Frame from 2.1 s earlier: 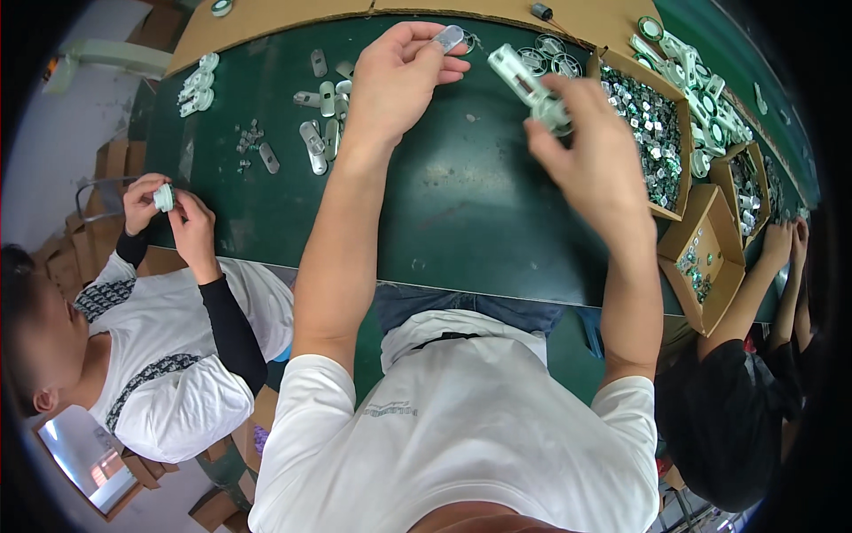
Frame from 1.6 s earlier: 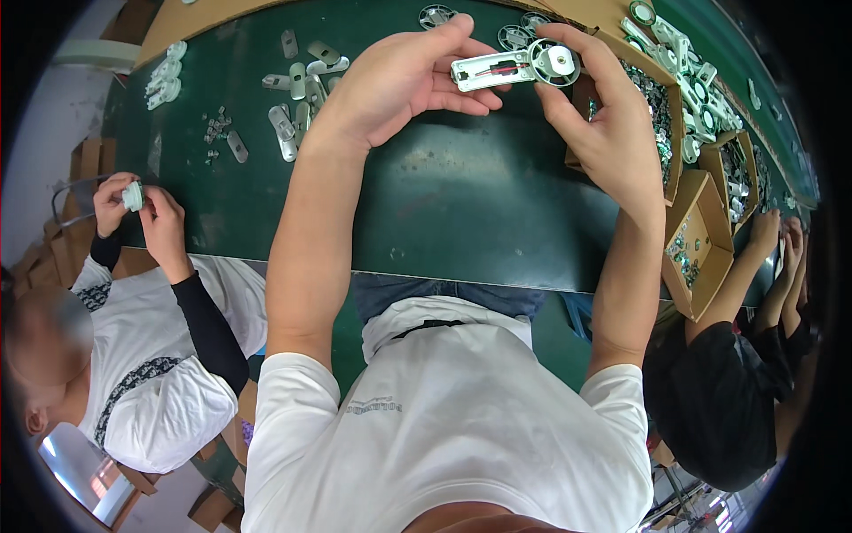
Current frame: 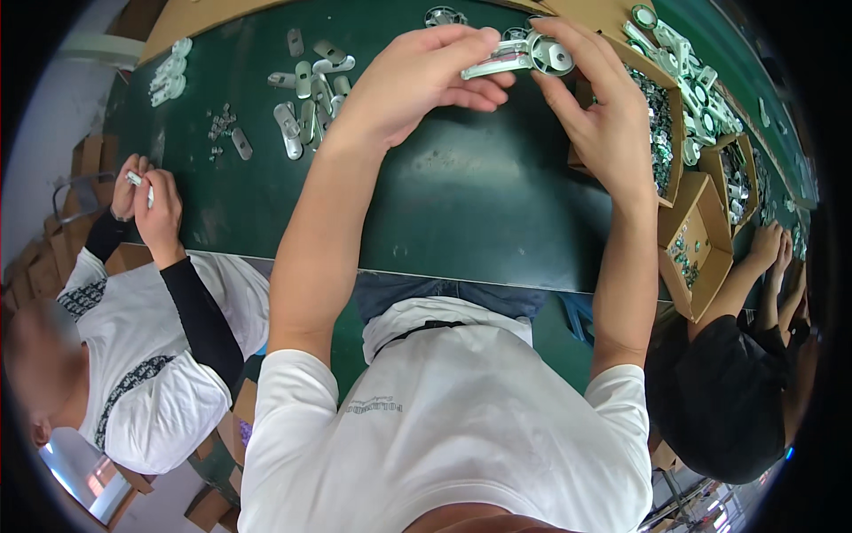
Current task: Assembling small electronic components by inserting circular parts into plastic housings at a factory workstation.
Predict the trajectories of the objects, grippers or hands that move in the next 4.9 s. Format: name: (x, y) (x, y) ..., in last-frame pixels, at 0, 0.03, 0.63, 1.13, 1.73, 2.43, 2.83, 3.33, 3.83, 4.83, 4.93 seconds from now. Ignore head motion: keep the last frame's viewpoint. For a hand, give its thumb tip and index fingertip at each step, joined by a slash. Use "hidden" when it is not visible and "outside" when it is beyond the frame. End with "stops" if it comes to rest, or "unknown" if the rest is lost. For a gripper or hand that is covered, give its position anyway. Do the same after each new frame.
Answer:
mint green plastic fan housing: (519, 56) (524, 50) (535, 41) (569, 40) (718, 51) stops
silver oblong cover plate: (502, 49) (504, 44) (511, 33) (546, 28) hidden hidden hidden hidden hidden hidden hidden
silver oblong cover plate: hidden hidden hidden hidden hidden (462, 58) (498, 71) (513, 58) (532, 59) hidden hidden
small metallic switch button: hidden hidden hidden hidden hidden (607, 76) (573, 66) (551, 59) (534, 59) hidden hidden
left hand: (494, 39)/(503, 52) (488, 37)/(498, 50) (497, 49)/(489, 29) (472, 46)/(457, 16) (410, 39)/(407, 34) (460, 67)/(455, 61) (514, 77)/(509, 71) (511, 72)/(517, 49) (520, 70)/(534, 52) (518, 95)/(514, 89) (516, 96)/(512, 92)
right hand: (542, 76)/(539, 23) (545, 73)/(546, 21) (556, 62)/(563, 30) (593, 43)/(590, 36) (670, 50)/(659, 40) (617, 79)/(613, 69) (584, 75)/(571, 53) (558, 70)/(550, 56) (532, 73)/(540, 50) outside outside

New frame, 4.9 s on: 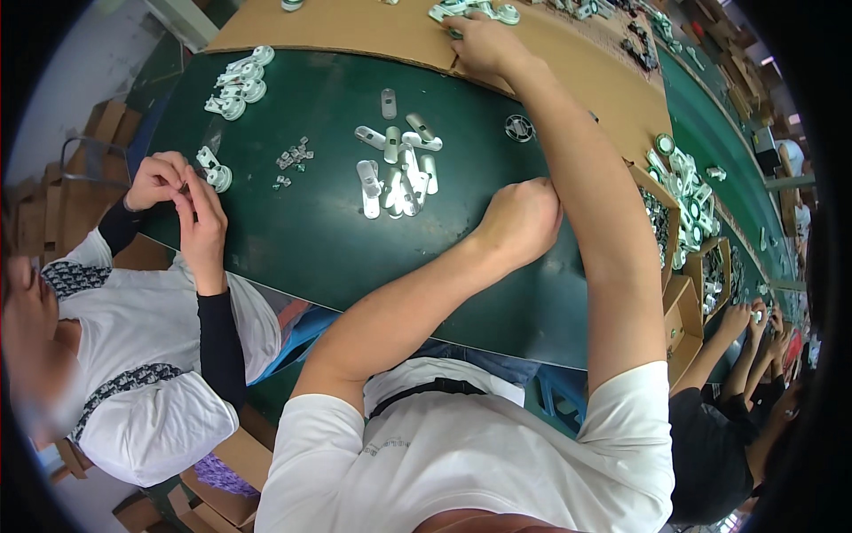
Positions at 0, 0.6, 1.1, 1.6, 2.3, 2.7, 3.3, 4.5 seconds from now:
mint green plastic fan housing: (453, 16) (619, 140) (599, 203) (582, 200) (577, 202) (577, 198) (602, 184) (727, 202)
silver oblong cover plate: hidden (557, 186) (557, 187) (558, 189) (550, 196) (553, 194) (576, 166) hidden
left hand: (553, 203)/(550, 199) (560, 182)/(564, 181) (556, 153)/(569, 180) (567, 174)/(569, 184) (560, 178)/(559, 191) (563, 175)/(561, 188) (559, 165)/(557, 160) (414, 119)/(375, 115)
right hand: (455, 42)/(445, 21) (659, 149)/(635, 125) (613, 193)/(603, 168) (599, 195)/(591, 167) (582, 198)/(579, 168) (584, 195)/(581, 166) (595, 193)/(604, 167) (678, 148)/(679, 145)

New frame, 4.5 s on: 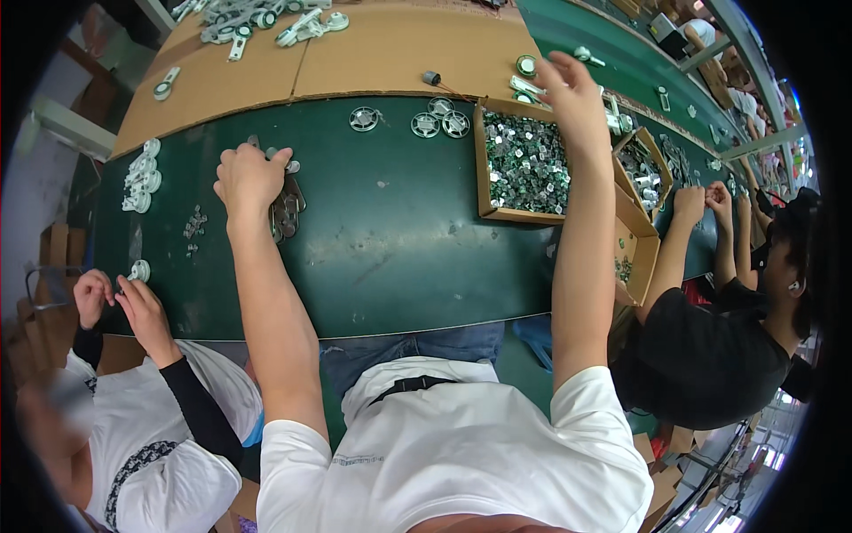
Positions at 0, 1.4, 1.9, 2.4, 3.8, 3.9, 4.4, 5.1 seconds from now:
silver oblong cover plate: hidden (411, 144) (422, 147) (426, 148) (446, 157) (440, 156) hidden hidden
small metallic switch button: hidden (468, 130) (452, 141) (448, 141) (447, 155) (441, 154) hidden hidden
left hand: (284, 150)/(254, 160) (407, 143)/(395, 123) (420, 146)/(404, 128) (418, 148)/(413, 134) (437, 160)/(445, 155) (433, 159)/(441, 156) (423, 158)/(427, 154) (371, 125)/(377, 119)
right hand: (538, 59)/(547, 58) (479, 130)/(469, 119) (461, 142)/(450, 130) (457, 142)/(446, 131) (449, 162)/(453, 142) (448, 156)/(450, 134) (325, 37)/(319, 31) (446, 104)/(420, 94)

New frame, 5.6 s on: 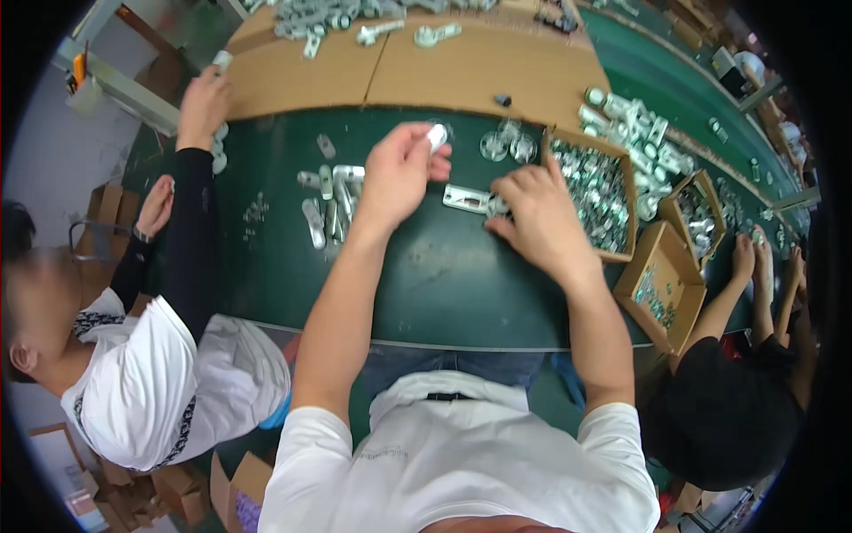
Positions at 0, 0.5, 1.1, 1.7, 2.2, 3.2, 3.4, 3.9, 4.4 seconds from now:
mint green plastic fan housing: (477, 201) (499, 167) (490, 173) (492, 163) (499, 148) (498, 146) (496, 149) (495, 151) (512, 173)
silver oblong cover plate: (435, 139) (456, 163) (473, 172) (479, 159) (478, 142) (479, 134) (477, 139) (475, 141) hidden
left hand: (428, 138)/(439, 134) (444, 133)/(467, 150) (473, 153)/(487, 171) (471, 151)/(481, 162) (477, 158)/(466, 131) (470, 150)/(458, 127) (467, 153)/(459, 133) (464, 149)/(463, 137) (492, 161)/(498, 148)
right hand: (498, 221)/(507, 190) (521, 178)/(525, 138) (511, 185)/(510, 145) (511, 176)/(512, 135) (517, 166)/(528, 134) (515, 166)/(532, 141) (512, 168)/(529, 144) (513, 170)/(530, 146) (513, 185)/(507, 149)

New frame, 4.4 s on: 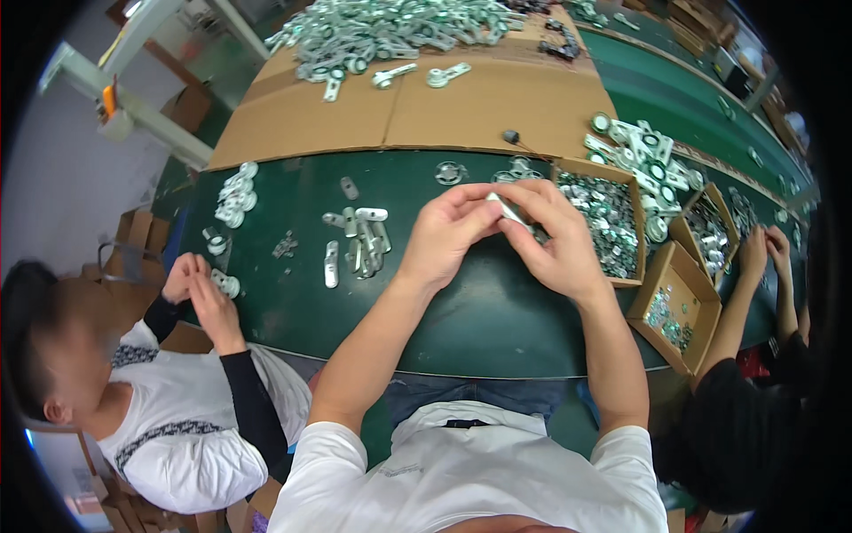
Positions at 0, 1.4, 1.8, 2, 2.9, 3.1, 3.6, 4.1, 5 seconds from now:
mint green plastic fan housing: (509, 212) (502, 219) (510, 208) (516, 216) (512, 221) (488, 229) (518, 184) (616, 81) (654, 93)
silver oblong cover plate: hidden hidden hidden (507, 215) (483, 216) (478, 216) (499, 172) hidden hidden
silver oblong cover plate: (371, 215) (371, 215) (371, 215) (371, 215) (371, 215) (371, 215) (371, 215) (407, 211) (479, 207)
left hand: (490, 202)/(496, 188) (490, 214)/(482, 211) (499, 210)/(493, 197) (496, 209)/(493, 192) (490, 211)/(489, 203) (466, 186)/(471, 195) (437, 175)/(432, 168) (373, 211)/(359, 210) (470, 205)/(481, 193)
right hand: (509, 223)/(501, 190) (497, 221)/(496, 210) (506, 209)/(504, 200) (508, 205)/(505, 192) (500, 216)/(501, 202) (476, 241)/(489, 194) (501, 208)/(510, 184) (619, 96)/(623, 95) (551, 205)/(552, 193)

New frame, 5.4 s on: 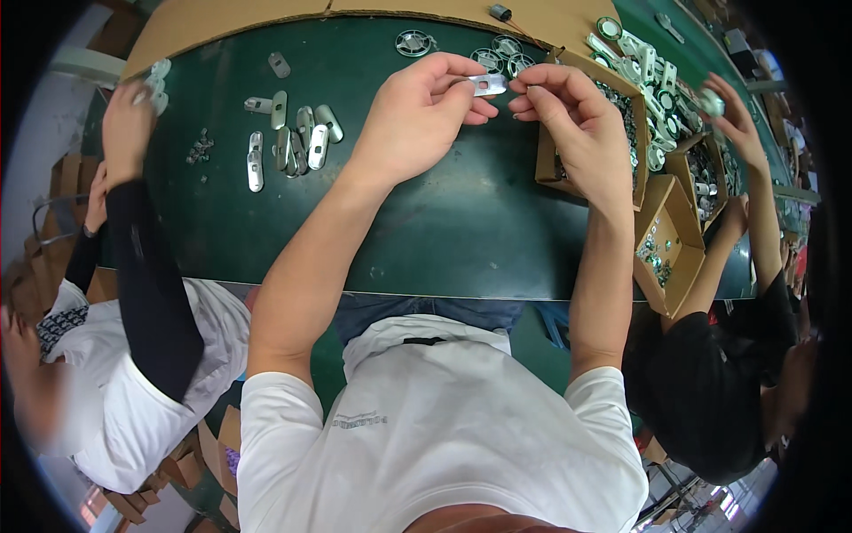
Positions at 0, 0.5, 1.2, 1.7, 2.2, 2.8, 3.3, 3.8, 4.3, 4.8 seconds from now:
mint green plastic fan housing: outside outside outside outside outside outside outside (558, 10) (531, 63) (520, 70)
silver oblong cover plate: (482, 85) (484, 86) (482, 93) (484, 98) (498, 124) (462, 75) (437, 92) (457, 93) (470, 98) (439, 65)
small metallic switch button: (518, 87) (531, 85) (491, 96) (492, 98) (479, 90) (464, 80) (465, 86) (465, 91) (465, 97) (440, 66)
left hand: (468, 82)/(479, 73) (473, 83)/(482, 73) (479, 94)/(487, 87) (492, 96)/(496, 97) (480, 105)/(492, 110) (457, 75)/(469, 76) (473, 88)/(477, 91) (467, 67)/(476, 82) (454, 71)/(472, 86) (425, 55)/(446, 52)
right hand: (532, 92)/(521, 80) (539, 88)/(526, 72) (509, 104)/(505, 93) (504, 109)/(507, 97) (498, 115)/(500, 106) outside outside (563, 18)/outside (553, 100)/(558, 51) (542, 104)/(549, 70)

